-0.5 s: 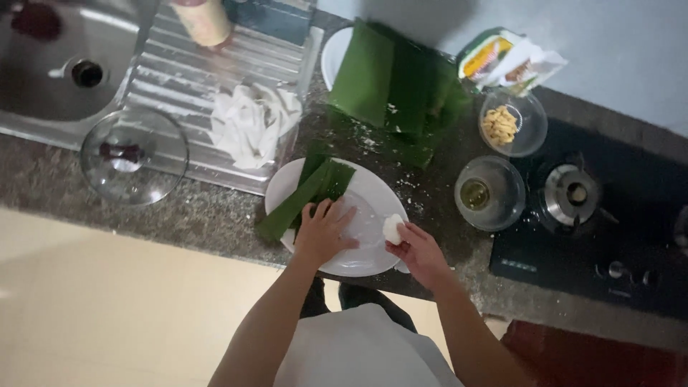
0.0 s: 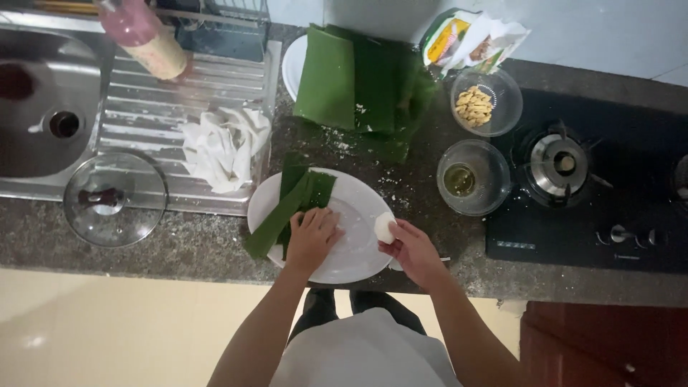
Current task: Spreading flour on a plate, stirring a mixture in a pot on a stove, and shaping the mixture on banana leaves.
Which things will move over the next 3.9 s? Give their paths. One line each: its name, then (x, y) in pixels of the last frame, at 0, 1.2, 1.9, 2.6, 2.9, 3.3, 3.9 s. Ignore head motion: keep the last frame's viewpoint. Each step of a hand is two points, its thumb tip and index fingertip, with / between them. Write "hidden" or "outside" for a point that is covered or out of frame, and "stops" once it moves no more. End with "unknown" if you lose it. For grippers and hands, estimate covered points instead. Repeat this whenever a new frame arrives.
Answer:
white dough ball: (385, 227) (378, 247) hidden hidden hidden (376, 243) (385, 226)
left hand: (341, 230)/(331, 228) (374, 235)/(369, 217) (379, 240)/(374, 217) (327, 203)/(358, 217) (336, 203)/(341, 251) (375, 234)/(385, 203) (351, 223)/(348, 198)
right hand: (392, 223)/(385, 220) (385, 232)/(368, 235) (380, 197)/(369, 220) (319, 240)/(328, 202) (396, 235)/(413, 197) (408, 205)/(395, 192) (384, 192)/(385, 218)

